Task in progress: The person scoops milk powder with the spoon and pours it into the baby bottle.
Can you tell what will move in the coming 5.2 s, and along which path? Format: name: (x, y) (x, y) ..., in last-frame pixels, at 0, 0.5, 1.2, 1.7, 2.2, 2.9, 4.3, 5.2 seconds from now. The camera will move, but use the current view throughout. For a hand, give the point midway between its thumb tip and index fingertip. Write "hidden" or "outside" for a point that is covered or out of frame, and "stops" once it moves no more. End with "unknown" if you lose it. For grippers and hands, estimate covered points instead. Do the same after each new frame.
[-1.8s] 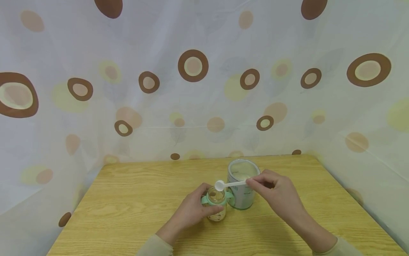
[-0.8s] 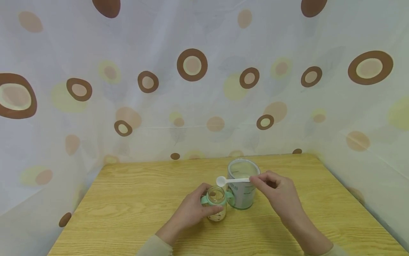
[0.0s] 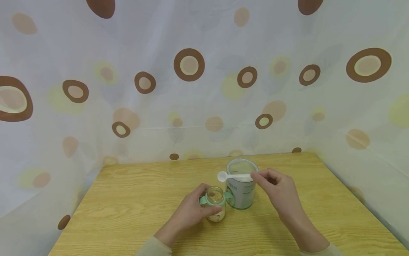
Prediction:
white plastic measuring spoon: (235, 176) (241, 170) (249, 165) (250, 166) (250, 168) (248, 170) (245, 174) (242, 176)
right hand: (255, 173) (261, 168) (268, 164) (269, 166) (267, 169) (260, 170) (253, 173) (250, 176)

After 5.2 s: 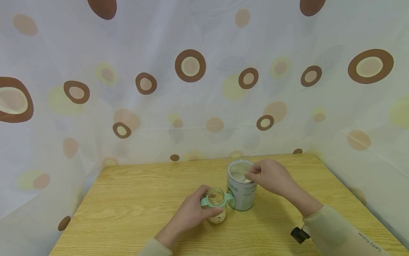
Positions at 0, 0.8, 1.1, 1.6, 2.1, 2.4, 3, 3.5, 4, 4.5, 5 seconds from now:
white plastic measuring spoon: (243, 178) (244, 177) (246, 176) (247, 174) (252, 175) (250, 176) (252, 173) (253, 172) stops
right hand: (251, 177) (252, 175) (255, 171) (262, 170) (267, 172) (266, 173) (268, 172) (270, 172) (270, 171) (272, 170) (273, 170)

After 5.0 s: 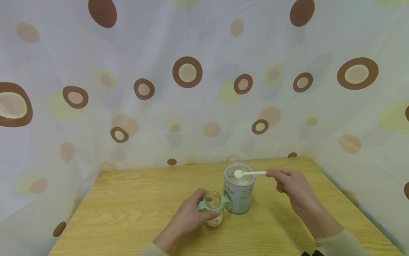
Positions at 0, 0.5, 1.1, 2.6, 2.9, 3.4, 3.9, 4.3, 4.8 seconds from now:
white plastic measuring spoon: (251, 173) (249, 174) (243, 178) (227, 191) (226, 193) (224, 195) (224, 197) stops
right hand: (268, 171) (267, 172) (262, 176) (246, 187) (243, 187) (241, 191) (239, 195) (239, 198) (240, 199)

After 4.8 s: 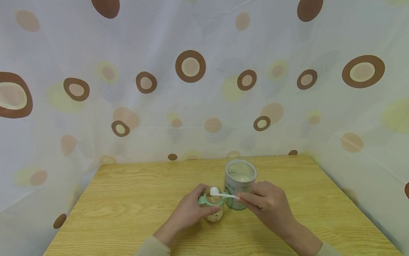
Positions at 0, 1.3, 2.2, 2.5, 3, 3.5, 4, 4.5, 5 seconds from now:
white plastic measuring spoon: (224, 195) (229, 189) (241, 173) (247, 168) (250, 165) (251, 165) (250, 168) (250, 172) (251, 174)
right hand: (241, 196) (245, 188) (261, 171) (266, 167) (268, 162) (267, 160) (265, 161) (260, 165) (259, 167)

